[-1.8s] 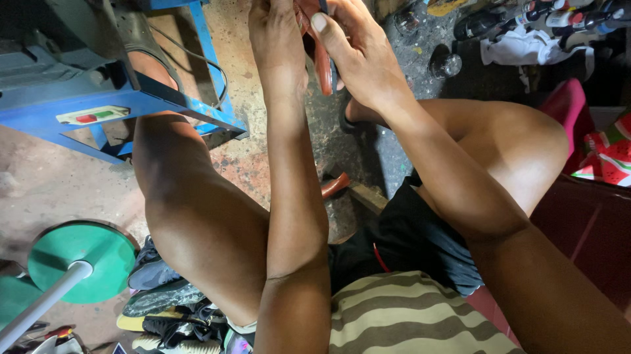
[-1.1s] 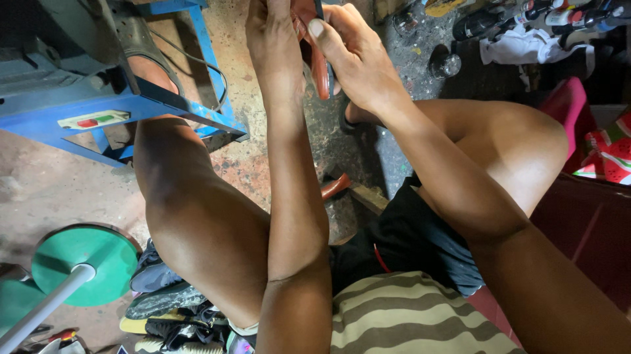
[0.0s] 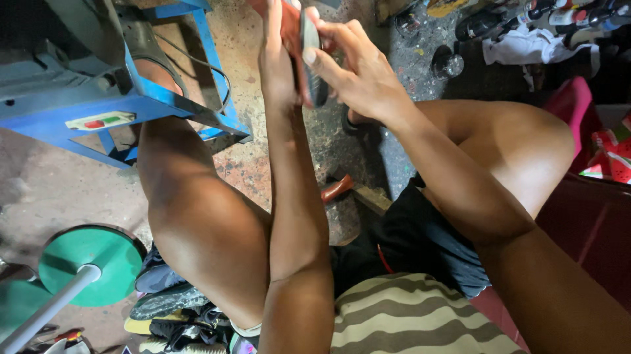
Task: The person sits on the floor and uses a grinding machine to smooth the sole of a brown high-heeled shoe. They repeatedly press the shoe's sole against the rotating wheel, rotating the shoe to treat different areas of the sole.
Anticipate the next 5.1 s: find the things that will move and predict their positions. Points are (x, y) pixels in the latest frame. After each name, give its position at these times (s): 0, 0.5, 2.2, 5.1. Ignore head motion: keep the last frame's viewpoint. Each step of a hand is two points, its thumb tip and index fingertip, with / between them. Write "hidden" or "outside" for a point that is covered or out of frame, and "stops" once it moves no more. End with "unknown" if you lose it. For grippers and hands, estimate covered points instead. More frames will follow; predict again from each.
brown high-heeled shoe with black sole: (304, 41) (324, 90) (365, 77) (334, 59)
left hand: outside/(297, 10) (310, 53)/(350, 71) (323, 68)/(338, 61) (314, 65)/(315, 75)
right hand: (309, 54)/(315, 28) (347, 44)/(348, 79) unknown

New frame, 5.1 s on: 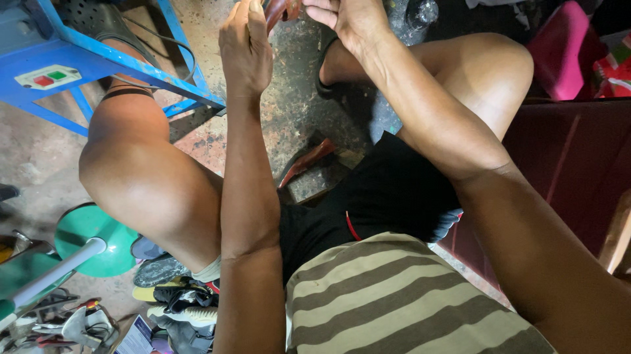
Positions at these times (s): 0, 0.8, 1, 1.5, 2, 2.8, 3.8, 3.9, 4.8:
brown high-heeled shoe with black sole: (282, 8) (285, 15) (296, 25) (299, 39) (294, 43) outside outside outside outside
left hand: (248, 6)/(261, 23) (238, 10)/(265, 6) (258, 7)/(292, 3) (260, 8)/(312, 16) (262, 13)/(299, 22) outside outside outside outside
right hand: outside outside outside outside outside (269, 3)/outside outside outside outside

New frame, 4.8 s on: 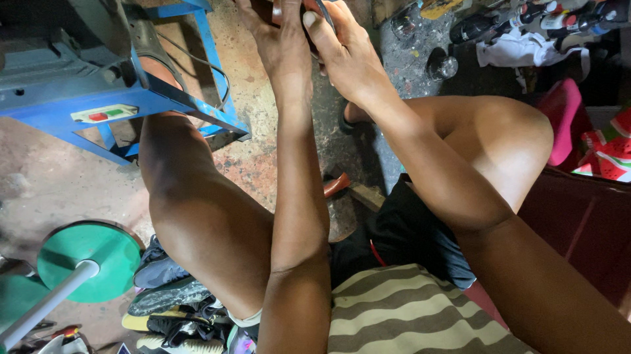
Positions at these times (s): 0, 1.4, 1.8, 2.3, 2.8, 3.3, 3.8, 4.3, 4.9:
brown high-heeled shoe with black sole: (306, 10) (316, 10) (318, 13) (310, 23) (313, 20) (317, 14) (322, 19) (322, 25) (322, 35)
left hand: outside outside (288, 0)/outside (281, 10)/(289, 6) outside outside outside (287, 2)/outside (292, 18)/(315, 5)
right hand: (310, 18)/outside (307, 26)/outside (311, 33)/outside (310, 61)/(325, 17) (307, 45)/(316, 8) (313, 33)/outside (314, 38)/(326, 15) (319, 53)/outside (307, 79)/(345, 16)

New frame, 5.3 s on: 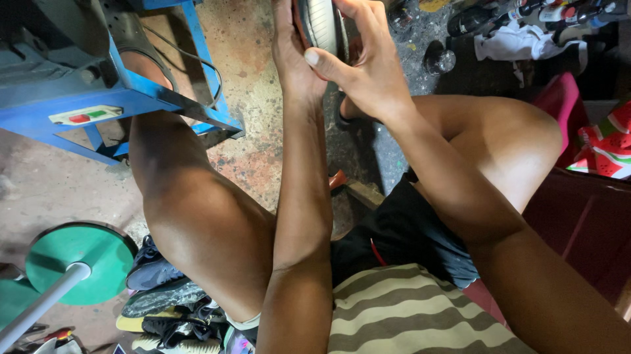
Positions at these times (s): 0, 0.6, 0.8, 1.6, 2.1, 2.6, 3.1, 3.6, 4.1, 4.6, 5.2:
brown high-heeled shoe with black sole: (320, 24) (322, 20) (325, 21) (317, 30) (319, 23) (322, 20) (323, 21) (322, 16) (333, 62) (358, 92) (383, 69)
left hand: (281, 4)/outside outside outside (270, 6)/outside (274, 1)/outside outside outside outside (308, 38)/(352, 34) (344, 72)/(378, 70) (357, 96)/(363, 52)
right hand: (311, 59)/(336, 1) (314, 50)/outside (317, 54)/outside (308, 83)/(340, 2) (314, 70)/(335, 4) (318, 65)/(331, 0) (319, 67)/(336, 3) (321, 77)/(339, 8) (371, 36)/(360, 27) (398, 48)/(378, 51) (447, 34)/(427, 22)

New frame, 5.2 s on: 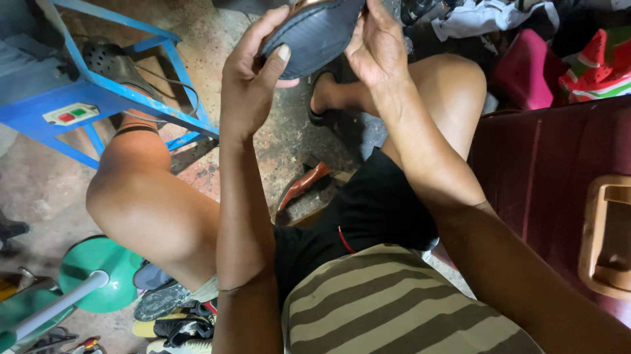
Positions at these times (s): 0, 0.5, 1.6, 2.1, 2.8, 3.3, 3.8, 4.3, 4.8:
brown high-heeled shoe with black sole: (315, 31) (306, 31) (317, 25) (317, 40) (308, 81) (276, 52) (253, 20) (249, 12) (248, 12)
left hand: (285, 50)/(280, 9) (273, 42)/(267, 11) (284, 48)/(287, 33) (282, 58)/(278, 26) (303, 69)/(319, 89) (268, 42)/(266, 46) (243, 11)/(254, 18) (233, 1)/(253, 13) outside/(240, 8)
right hand: outside (368, 1)/(356, 5) (387, 9)/outside (376, 11)/(354, 4) (328, 34)/(302, 54) (281, 71)/(278, 62) (260, 37)/(256, 28) (255, 22)/(249, 18) (253, 13)/(246, 9)

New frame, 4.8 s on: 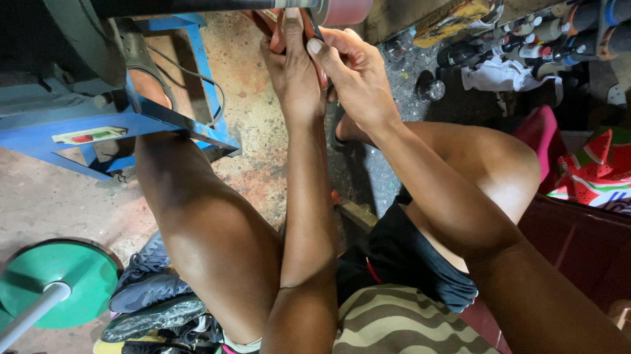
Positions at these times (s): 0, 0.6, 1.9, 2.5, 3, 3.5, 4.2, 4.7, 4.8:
brown high-heeled shoe with black sole: (302, 35) (302, 31) (300, 33) (301, 34) (302, 35) (303, 40) (347, 121) (370, 119) (367, 118)
left hand: (289, 16)/(285, 21) (291, 8)/(287, 23) (288, 15)/(297, 25) (289, 13)/(294, 25) (292, 14)/(291, 20) (298, 27)/(303, 35) (318, 106)/(361, 119) (327, 140)/(325, 107) (330, 139)/(327, 110)
right hand: (316, 45)/(304, 34) (316, 43)/(303, 34) (314, 46)/(302, 33) (315, 46)/(304, 34) (318, 49)/(306, 35) (317, 55)/(309, 44) (392, 85)/(352, 98) (410, 104)/(401, 93) (409, 105)/(397, 91)

